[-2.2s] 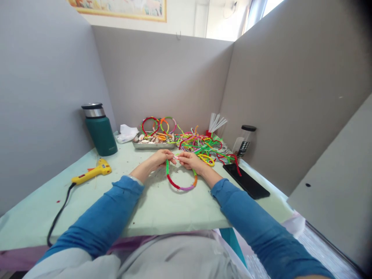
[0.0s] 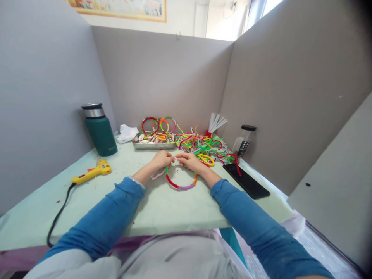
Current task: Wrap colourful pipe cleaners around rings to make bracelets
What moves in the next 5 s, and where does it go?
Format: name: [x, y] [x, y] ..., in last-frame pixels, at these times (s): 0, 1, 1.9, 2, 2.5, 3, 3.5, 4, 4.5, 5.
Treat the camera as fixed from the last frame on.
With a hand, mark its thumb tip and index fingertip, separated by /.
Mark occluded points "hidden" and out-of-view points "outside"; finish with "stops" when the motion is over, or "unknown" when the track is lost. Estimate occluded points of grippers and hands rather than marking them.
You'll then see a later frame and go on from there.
pale pink pipe cleaner: [164, 170] [173, 161] [164, 166] [164, 166] [163, 169] [163, 169] [176, 161] [176, 160] [176, 162] [174, 167]
left hand: [173, 159]/[173, 163] [177, 158]/[173, 159] [178, 158]/[175, 159] [178, 158]/[175, 160] [177, 160]/[174, 163] [177, 160]/[173, 164] [173, 161]/[172, 164] [174, 160]/[173, 163] [176, 164]/[176, 164] [171, 154]/[175, 153]

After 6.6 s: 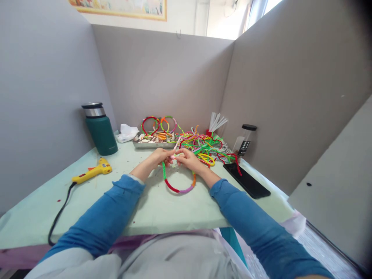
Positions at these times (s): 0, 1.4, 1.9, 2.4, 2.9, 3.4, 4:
pale pink pipe cleaner: [176, 146] [177, 151] [177, 153] [178, 153] [175, 156] stops
right hand: [176, 158]/[176, 155] [180, 153]/[179, 150] [180, 152]/[178, 152] [178, 156]/[179, 160] [178, 156]/[177, 158] [179, 154]/[176, 153] [176, 157]/[175, 158]

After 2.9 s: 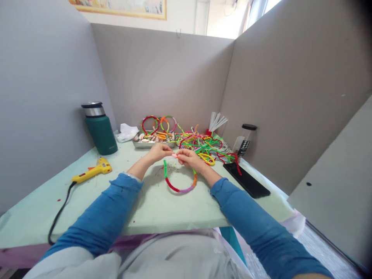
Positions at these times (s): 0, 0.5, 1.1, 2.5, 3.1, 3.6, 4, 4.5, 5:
left hand: [175, 153]/[173, 155] [175, 155]/[172, 158] [172, 154]/[172, 155] [179, 154]/[178, 159] [174, 155]/[175, 156] [175, 155]/[173, 157] [180, 157]/[180, 160] [175, 160]/[176, 161] [176, 157]/[176, 155]

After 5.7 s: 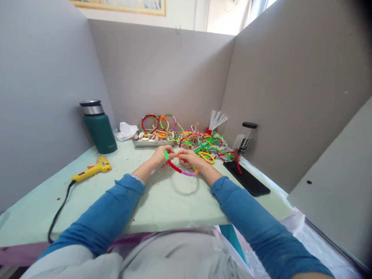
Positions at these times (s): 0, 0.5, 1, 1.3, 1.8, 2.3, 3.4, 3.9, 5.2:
multicoloured pipe-cleaner-wrapped ring: [182, 164] [181, 163] [182, 164] [182, 166] [179, 165] [182, 164] [183, 165] [181, 168] [178, 174]

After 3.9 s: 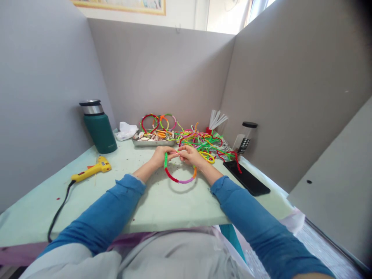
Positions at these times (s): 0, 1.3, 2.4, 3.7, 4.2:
multicoloured pipe-cleaner-wrapped ring: [181, 167] [178, 173] [178, 168] [178, 151] [182, 151]
left hand: [179, 155]/[177, 155] [175, 156]/[171, 159] [176, 153]/[176, 152] [168, 150]/[167, 151] [176, 153]/[170, 156]
right hand: [178, 153]/[178, 151] [175, 157]/[175, 155] [179, 152]/[179, 150] [184, 148]/[185, 151] [188, 145]/[189, 150]

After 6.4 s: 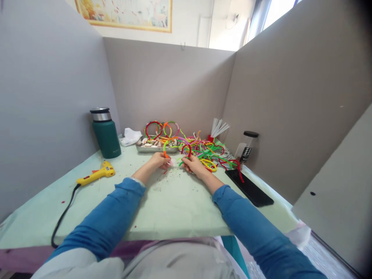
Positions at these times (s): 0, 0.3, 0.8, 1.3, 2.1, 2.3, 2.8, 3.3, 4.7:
multicoloured pipe-cleaner-wrapped ring: [177, 151] [176, 152] [176, 152] [176, 153] [173, 164] [166, 147] [170, 149] [157, 150] [150, 155]
left hand: [174, 160]/[171, 159] [172, 161]/[169, 159] [168, 154]/[167, 155] [167, 151]/[166, 144] [163, 165]/[160, 168] [159, 148]/[157, 151] [165, 153]/[161, 154] [150, 152]/[151, 150] [149, 144]/[150, 142]
right hand: [182, 159]/[184, 160] [184, 158]/[185, 159] [184, 159]/[185, 161] [188, 154]/[189, 150] [181, 168]/[184, 172] [178, 151]/[177, 152] [181, 150]/[181, 153] [167, 152]/[165, 152] [161, 155]/[159, 155]

